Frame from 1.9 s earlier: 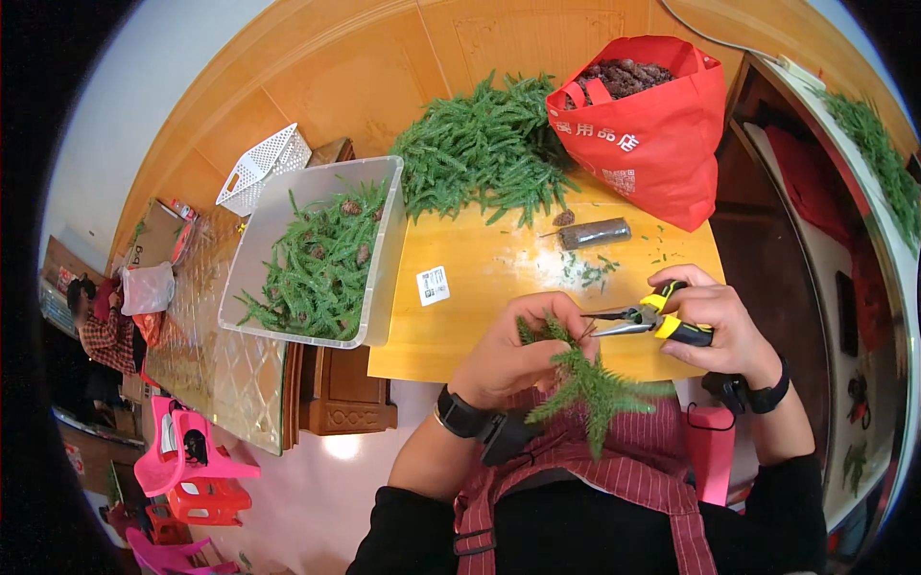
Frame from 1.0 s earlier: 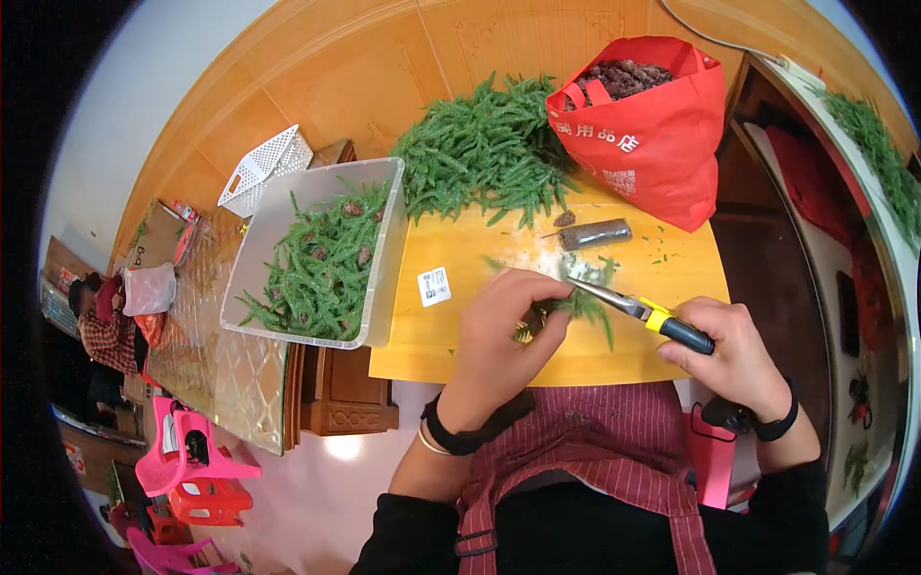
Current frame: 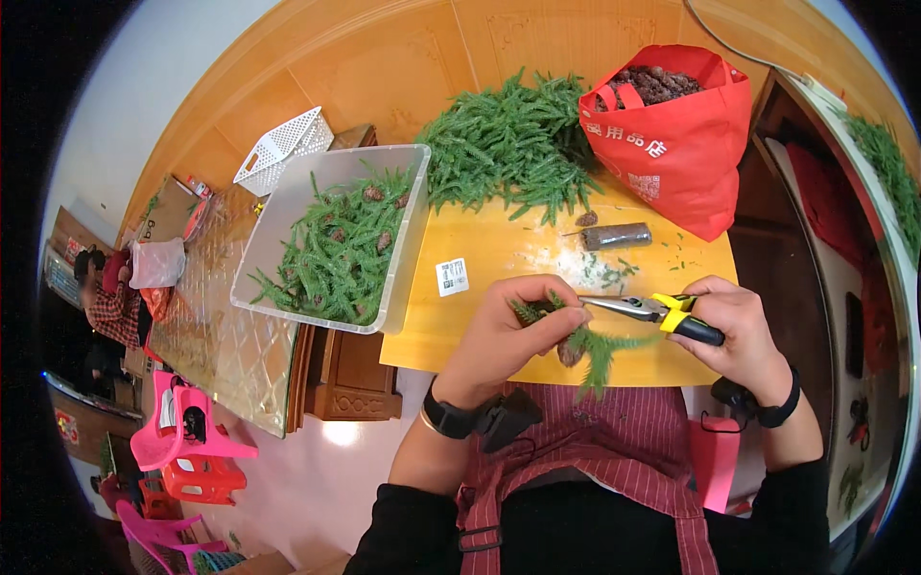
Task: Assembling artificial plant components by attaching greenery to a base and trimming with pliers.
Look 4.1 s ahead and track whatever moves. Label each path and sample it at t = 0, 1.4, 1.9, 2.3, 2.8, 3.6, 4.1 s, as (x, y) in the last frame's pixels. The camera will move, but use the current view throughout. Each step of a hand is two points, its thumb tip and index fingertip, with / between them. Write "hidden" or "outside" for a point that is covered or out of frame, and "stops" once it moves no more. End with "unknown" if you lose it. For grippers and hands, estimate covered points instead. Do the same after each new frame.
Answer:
yellow and black needle-nose pliers: (663, 312) (663, 314) (655, 331) (658, 338) (661, 323) (659, 320) (669, 319)
green sprig with attached pine cone: (578, 338) (581, 334) (584, 386) (581, 390) (582, 340) (575, 330) (584, 332)
left hand: (579, 325)/(574, 327) (579, 316)/(578, 313) (585, 344)/(584, 354) (581, 358)/(585, 361) (581, 320)/(583, 318) (578, 320)/(581, 314) (587, 323)/(588, 313)
right hand: (672, 345)/(692, 329) (676, 353)/(689, 335) (664, 356)/(680, 337) (670, 364)/(690, 343) (672, 369)/(681, 348) (666, 366)/(676, 347) (669, 359)/(693, 340)

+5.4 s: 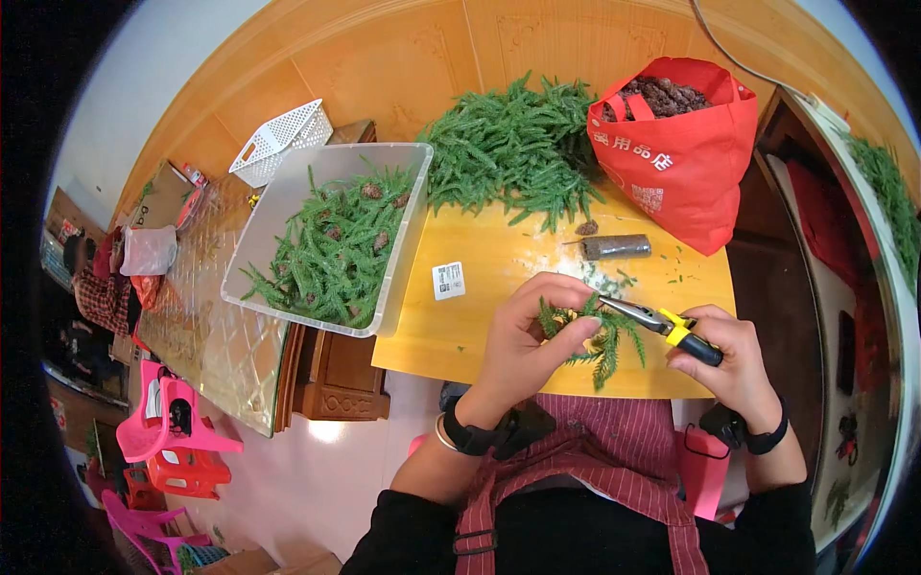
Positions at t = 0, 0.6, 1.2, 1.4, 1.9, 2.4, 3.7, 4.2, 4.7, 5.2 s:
yellow and black needle-nose pliers: (666, 325) (666, 330) (677, 360) (682, 375) (692, 314) (670, 319) (663, 326) (664, 322) (659, 325) (661, 314)
green sprig with attached pine cone: (591, 325) (591, 326) (588, 329) (596, 349) (585, 326) (589, 326) (586, 327) (587, 343) (582, 358) (577, 324)
left hand: (585, 324)/(584, 307) (587, 329)/(581, 311) (585, 333)/(596, 311) (593, 351)/(607, 336) (569, 321)/(576, 302) (581, 323)/(581, 304) (574, 322)/(572, 309) (574, 336)/(563, 312) (579, 354)/(571, 333) (577, 327)/(566, 316)
right hand: (671, 368)/(684, 351) (669, 376)/(689, 358) (693, 398)/(698, 396) (710, 397)/(703, 412) (704, 384)/(709, 353) (684, 367)/(706, 340) (675, 375)/(696, 348) (675, 378)/(684, 338) (672, 356)/(686, 327) (672, 357)/(687, 326)

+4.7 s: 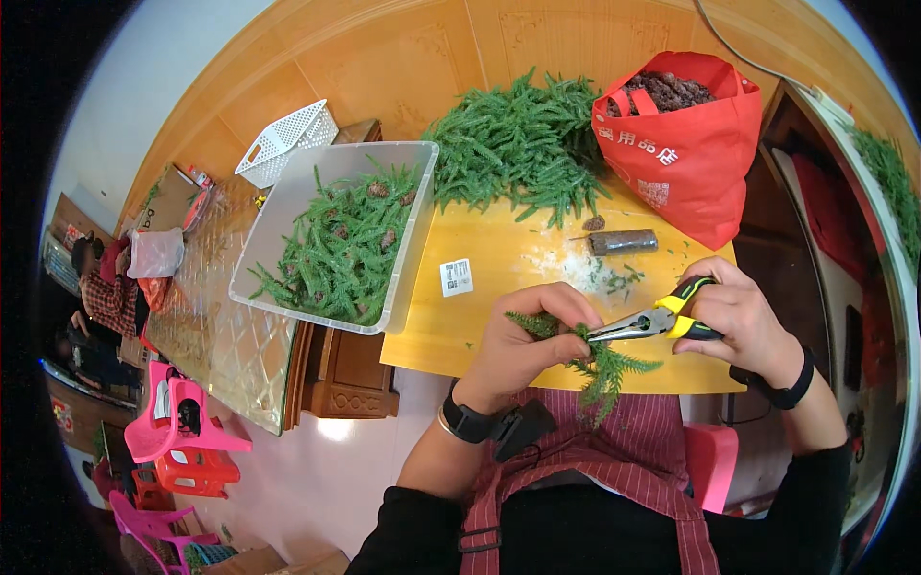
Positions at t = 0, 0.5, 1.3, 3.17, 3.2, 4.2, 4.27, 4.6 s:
yellow and black needle-nose pliers: (666, 319) (668, 309) (673, 313) (714, 295) (715, 299) (684, 300) stops
green sprig with attached pine cone: (590, 352) (584, 318) (586, 311) (369, 206) (352, 193) hidden hidden hidden
left hand: (587, 348)/(578, 328) (584, 321)/(573, 311) (589, 326)/(586, 318) (381, 184)/(383, 175) (346, 170)/(348, 165) (480, 155)/(495, 146) (486, 168)/(500, 162) (497, 192)/(510, 188)
right hand: (680, 351)/(694, 321) (680, 352)/(695, 321) (682, 348)/(704, 322) (727, 324)/(730, 321) (727, 329)/(732, 322) (701, 338)/(707, 322) (700, 329)/(705, 312) (621, 224)/(619, 208)

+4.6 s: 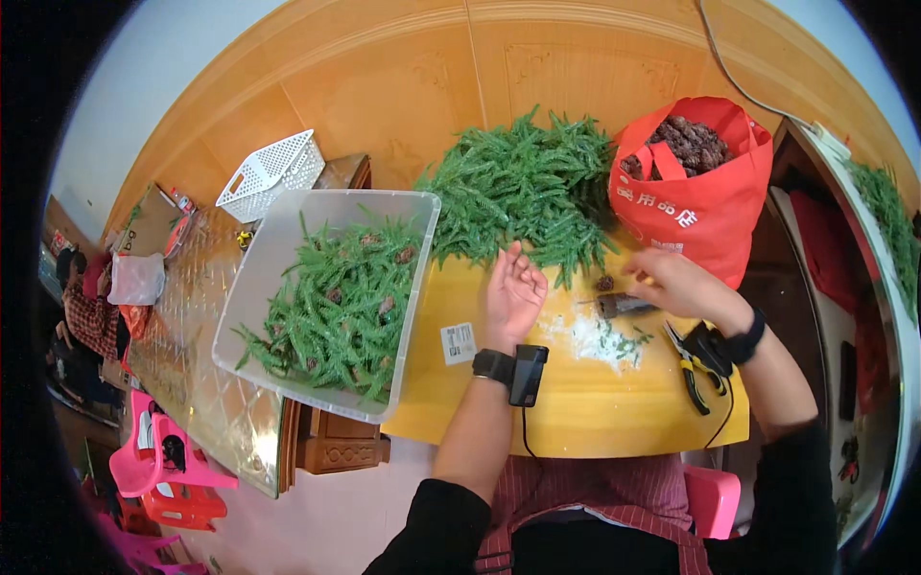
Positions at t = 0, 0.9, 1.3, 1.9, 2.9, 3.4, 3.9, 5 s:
green artificial pine sprig: hidden (579, 217) (573, 262) (589, 273) (575, 285) (584, 269) (583, 271) (663, 371)
left hand: (501, 251)/(515, 247) (513, 253)/(534, 257) (560, 274)/(557, 248) (577, 288)/(579, 279) (559, 278)/(549, 268) (573, 287)/(572, 262) (562, 287)/(564, 265) (647, 396)/(656, 380)
right hand: (635, 290)/(632, 271) (580, 206)/(589, 203) (633, 233)/(627, 237) (603, 276)/(613, 228) (586, 302)/(592, 262) (600, 279)/(606, 249) (606, 274)/(610, 252) (692, 380)/(704, 347)

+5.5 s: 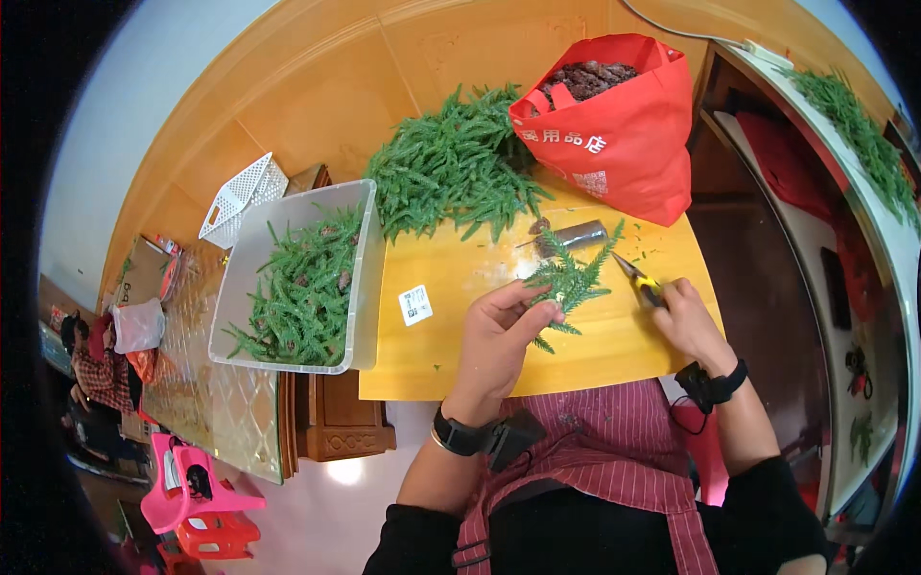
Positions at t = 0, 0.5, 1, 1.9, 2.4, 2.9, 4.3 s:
yellow and black needle-nose pliers: (643, 283) (642, 300) (601, 297) (582, 303) (608, 260) (656, 283) (650, 285)
green artificial pine sprig: (570, 282) (568, 286) (565, 300) (560, 298) (529, 301) (544, 293) (539, 284)
left hand: (547, 309)/(550, 288) (553, 310)/(555, 291) (553, 318)/(555, 297) (543, 320)/(544, 307) (508, 319)/(513, 304) (504, 309)/(531, 290) (570, 342)/(548, 285)
right hand: (660, 315)/(662, 295) (654, 351)/(661, 341) (625, 341)/(641, 328) (606, 350)/(621, 333) (625, 314)/(639, 309) (671, 320)/(684, 309) (567, 328)/(567, 305)

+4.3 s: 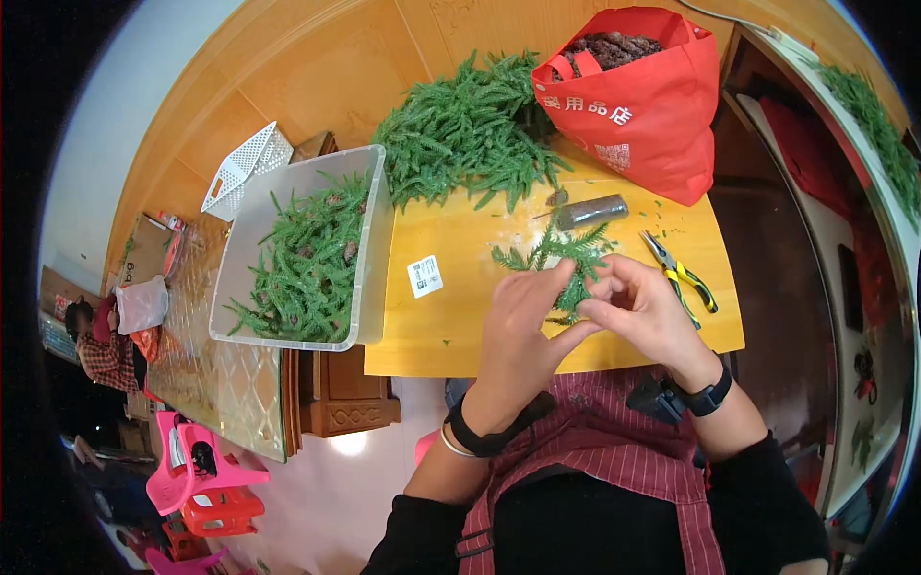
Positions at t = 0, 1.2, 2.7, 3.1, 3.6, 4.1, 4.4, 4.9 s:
green artificial pine sprig: (561, 260) (551, 222) (472, 248) (437, 277) stops
small brown pine cone: (557, 197) (557, 197) (557, 197) (557, 197) (557, 197) (557, 197) (557, 197) (552, 218)
thin brown wire: hidden hidden hidden hidden (539, 215) (506, 205) (524, 204) (560, 202)
left hand: (588, 322)/(570, 262) (578, 303)/(576, 237) (507, 295)/(511, 262) (524, 281)/(508, 252) (523, 271)/(510, 245) (510, 236)/(501, 215) (538, 249)/(543, 235) (535, 248)/(532, 227)
right hand: (586, 308)/(587, 283) (594, 262)/(578, 260) (581, 273)/(570, 260) (556, 214)/(554, 208) (551, 213)/(549, 211) (501, 174)/(502, 178) (536, 154)/(540, 160) (558, 201)/(565, 186)

